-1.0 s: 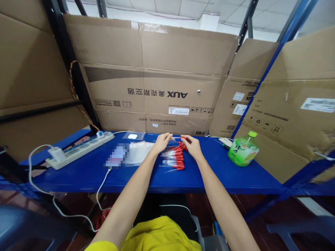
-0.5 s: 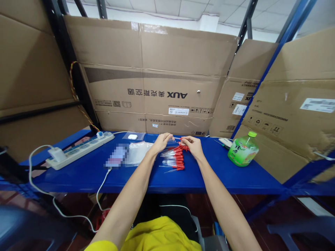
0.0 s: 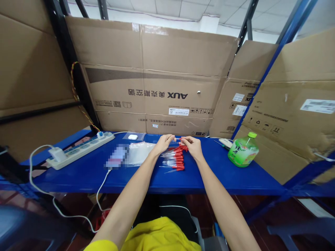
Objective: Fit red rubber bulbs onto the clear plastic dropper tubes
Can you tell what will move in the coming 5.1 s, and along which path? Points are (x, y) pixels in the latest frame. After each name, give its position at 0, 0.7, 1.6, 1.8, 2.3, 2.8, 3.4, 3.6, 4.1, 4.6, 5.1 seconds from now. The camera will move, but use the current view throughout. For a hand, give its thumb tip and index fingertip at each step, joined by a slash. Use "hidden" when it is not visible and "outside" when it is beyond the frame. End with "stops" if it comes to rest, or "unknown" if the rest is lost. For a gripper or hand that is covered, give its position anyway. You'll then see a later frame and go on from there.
red rubber bulb: hidden hidden (192, 141) (185, 140) (182, 140) (182, 140) (183, 137) (182, 137) stops
left hand: (174, 136)/(176, 141) (169, 148)/(172, 147) (169, 141)/(170, 141) (176, 138)/(176, 142) (178, 139)/(180, 143) (180, 141)/(181, 143) (179, 138)/(181, 140) (180, 139)/(181, 140) (179, 140)/(181, 142) (179, 142)/(180, 144) (178, 138)/(180, 141)
right hand: (181, 139)/(181, 139) (183, 141)/(181, 144) (190, 142)/(190, 141) (184, 140)/(183, 138) (182, 141)/(181, 139) (182, 139)/(182, 138) (183, 138)/(184, 135) (183, 138)/(183, 136) (182, 140)/(181, 140) stops

